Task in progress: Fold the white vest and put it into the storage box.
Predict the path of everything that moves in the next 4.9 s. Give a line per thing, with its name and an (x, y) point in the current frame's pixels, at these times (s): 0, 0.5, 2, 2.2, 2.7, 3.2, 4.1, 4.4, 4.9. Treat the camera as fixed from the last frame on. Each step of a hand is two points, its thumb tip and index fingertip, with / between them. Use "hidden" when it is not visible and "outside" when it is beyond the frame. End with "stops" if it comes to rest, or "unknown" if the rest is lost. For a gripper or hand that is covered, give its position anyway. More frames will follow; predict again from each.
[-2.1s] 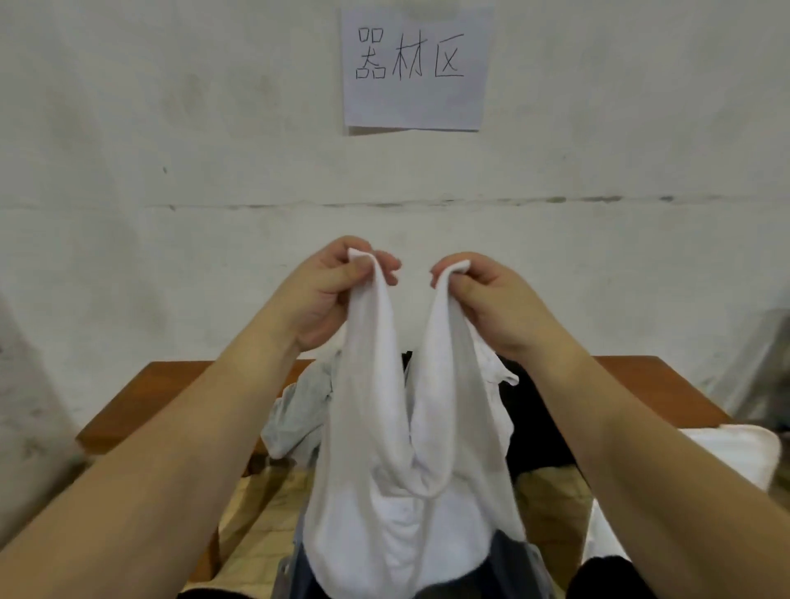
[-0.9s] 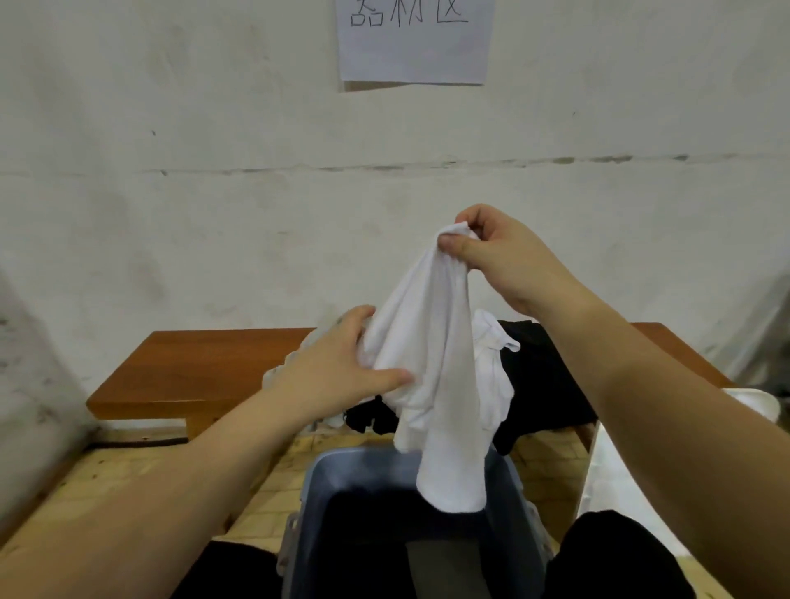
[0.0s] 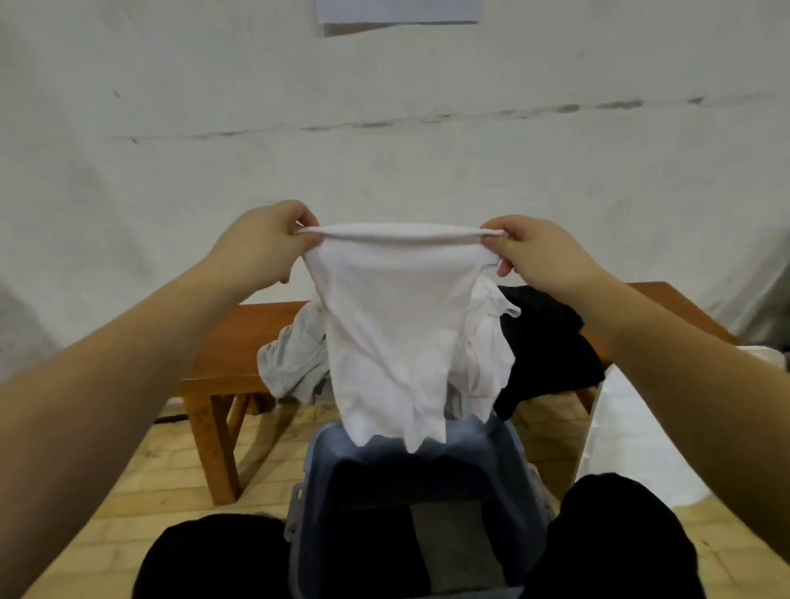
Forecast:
white vest: (395, 327) (413, 285) (427, 332) (429, 333) (428, 338) (434, 348) (406, 441) (393, 505) (373, 517)
left hand: (319, 227)/(318, 231) (336, 193)/(339, 190) (389, 333)/(379, 333) (397, 337)/(389, 344) (392, 347)/(385, 350) (406, 321)/(411, 326) (362, 436)/(364, 434) (351, 510)/(352, 510) unknown
right hand: (487, 236)/(475, 240) (497, 186)/(494, 186) (471, 360)/(478, 354) (468, 356)/(476, 362) (466, 363)/(465, 367) (458, 366)/(438, 377) (448, 449)/(442, 454) (432, 516)/(430, 517) (414, 545)/(418, 548)

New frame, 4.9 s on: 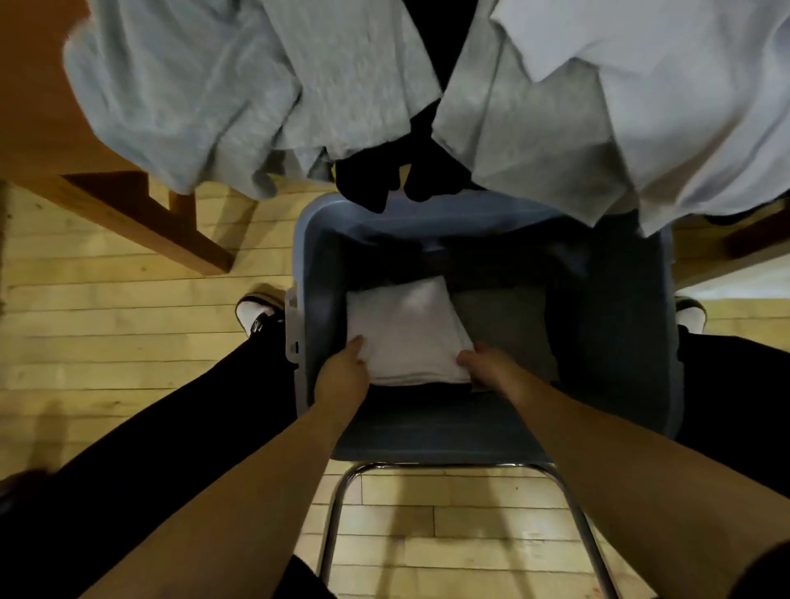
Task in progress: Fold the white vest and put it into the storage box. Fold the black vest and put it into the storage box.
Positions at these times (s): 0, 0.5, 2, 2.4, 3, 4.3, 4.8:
white vest: (405, 333) (402, 344) (403, 284) stops
right hand: (460, 361)/(462, 353) (453, 372)/(463, 381) outside unknown

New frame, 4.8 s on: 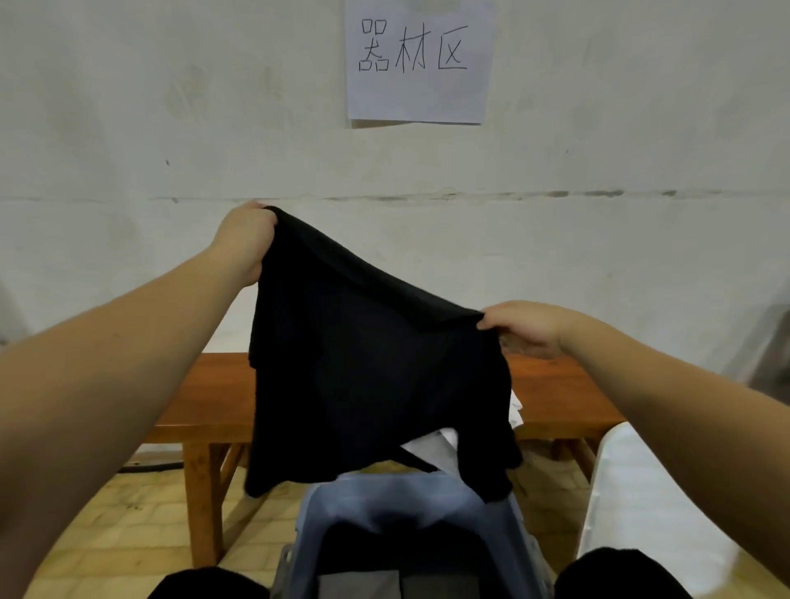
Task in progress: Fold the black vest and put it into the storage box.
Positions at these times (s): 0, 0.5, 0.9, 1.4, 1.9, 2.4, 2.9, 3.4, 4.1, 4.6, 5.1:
black vest: (377, 364) (392, 375) (367, 406) (418, 389) (435, 340) (396, 387) (413, 402) (405, 403) (388, 415) (382, 421) (373, 423)
left hand: (265, 231)/(285, 220) (258, 246)/(258, 245) (315, 287)/(322, 288) (409, 340)/(385, 333) (338, 285)/(338, 287) (319, 197)/(325, 190) (337, 225)/(326, 241) (338, 240)/(335, 245) (372, 258)/(374, 254) (370, 268)/(376, 270) (323, 256)/(333, 256)
right hand: (478, 332)/(466, 343) (515, 366)/(513, 371) (429, 263)/(421, 261) (404, 219)/(400, 196) (476, 233)/(464, 213) (466, 268)/(451, 237) (494, 223)/(490, 234) (479, 215)/(475, 215) (408, 246)/(422, 250) (411, 374)/(386, 359) (420, 442)/(422, 442)

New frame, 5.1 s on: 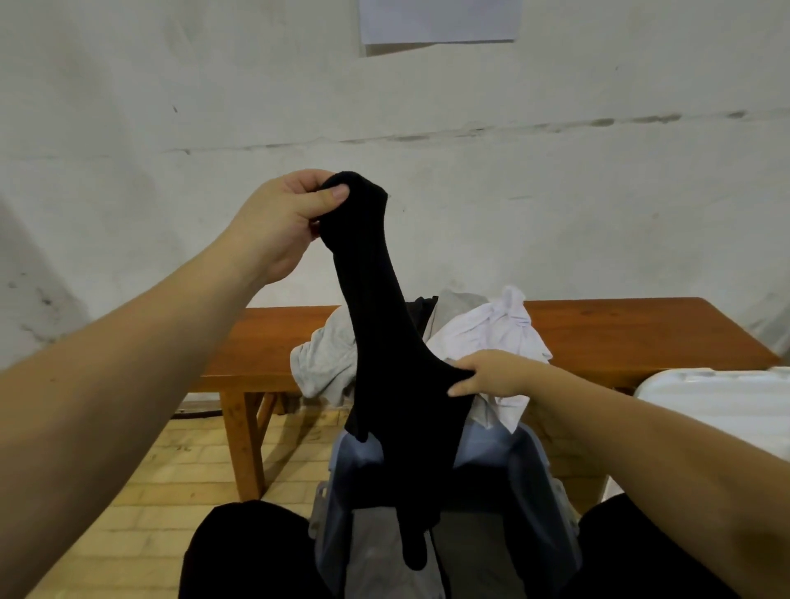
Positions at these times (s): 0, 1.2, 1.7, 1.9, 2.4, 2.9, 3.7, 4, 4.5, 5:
black vest: (401, 371) (428, 393) (443, 348) (443, 373) (415, 418) (417, 385) (410, 410) (414, 376) (413, 325) (436, 388)
left hand: (342, 194)/(353, 193) (421, 387)/(413, 346) (401, 356)/(407, 340) (387, 346)/(401, 339) (354, 317)/(363, 320) (273, 315)/(280, 317) (254, 334)/(272, 324) (256, 306)/(264, 301) (238, 249)/(241, 247) (322, 159)/(344, 166)
right hand: (448, 390)/(450, 391) (462, 272)/(442, 269) (488, 256)/(454, 254) (508, 259)/(475, 257) (499, 305)/(483, 311) (570, 298)/(558, 305) (573, 330)/(556, 313) (579, 298)/(574, 303) (586, 232)/(562, 233) (494, 181)/(501, 174)

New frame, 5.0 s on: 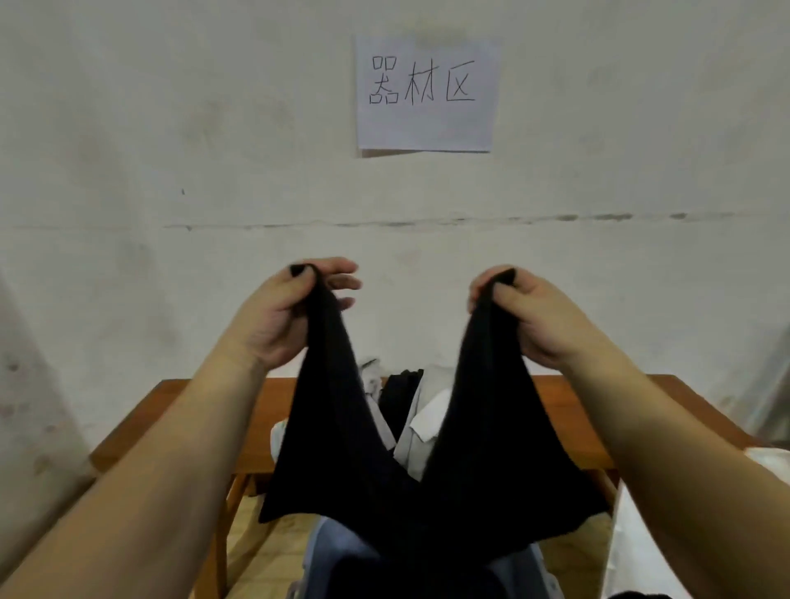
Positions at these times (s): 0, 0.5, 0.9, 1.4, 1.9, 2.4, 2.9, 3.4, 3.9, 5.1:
black vest: (426, 488) (436, 433) (441, 453) (434, 407) (441, 436) (434, 399) (443, 369) (440, 379) (436, 415) (433, 415)
left hand: (326, 270)/(344, 271) (433, 291)/(419, 259) (410, 304)/(449, 318) (438, 441)/(390, 347) (357, 359)/(362, 359) (343, 321)/(356, 317) (366, 302)/(376, 307) (391, 322)/(395, 323) (377, 455)/(390, 446) (394, 408)/(393, 402)
right hand: (475, 287)/(481, 283) (419, 301)/(414, 287) (420, 327)/(404, 302) (432, 296)/(453, 296) (499, 330)/(501, 333) (504, 311)/(508, 320) (505, 294)/(505, 300) (493, 322)/(486, 322) (492, 462)/(485, 452) (479, 406)/(478, 404)

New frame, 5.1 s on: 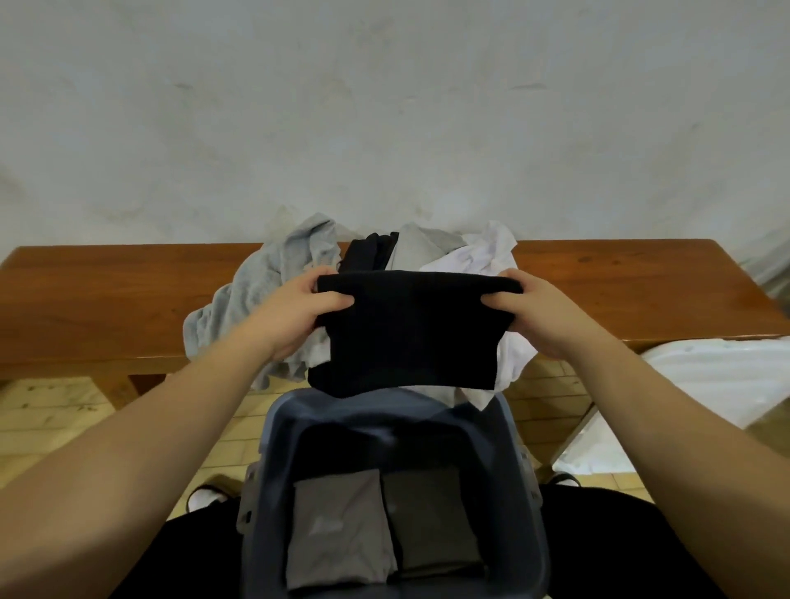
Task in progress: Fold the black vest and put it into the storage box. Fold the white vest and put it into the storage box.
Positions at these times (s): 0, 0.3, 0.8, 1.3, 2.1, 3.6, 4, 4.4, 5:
black vest: (412, 331) (421, 435) (418, 497) (428, 489) (426, 511) (441, 506) (441, 506) hidden hidden
white vest: (489, 256) (489, 256) (489, 256) (489, 256) (489, 256) (512, 312) (519, 350) (488, 302) (570, 536)
left hand: (352, 305)/(351, 295) (347, 396)/(348, 377) (371, 486)/(370, 478) (374, 534)/(383, 523) (387, 554)/(389, 554) (418, 327)/(416, 312) (357, 231)/(356, 230) (251, 100)/(255, 101) outside
right hand: (481, 301)/(480, 296) (491, 391)/(478, 377) (467, 483)/(466, 474) (481, 498)/(475, 486) (471, 542)/(468, 547) (481, 333)/(483, 324) (581, 221)/(584, 223) (719, 32)/(704, 64) outside

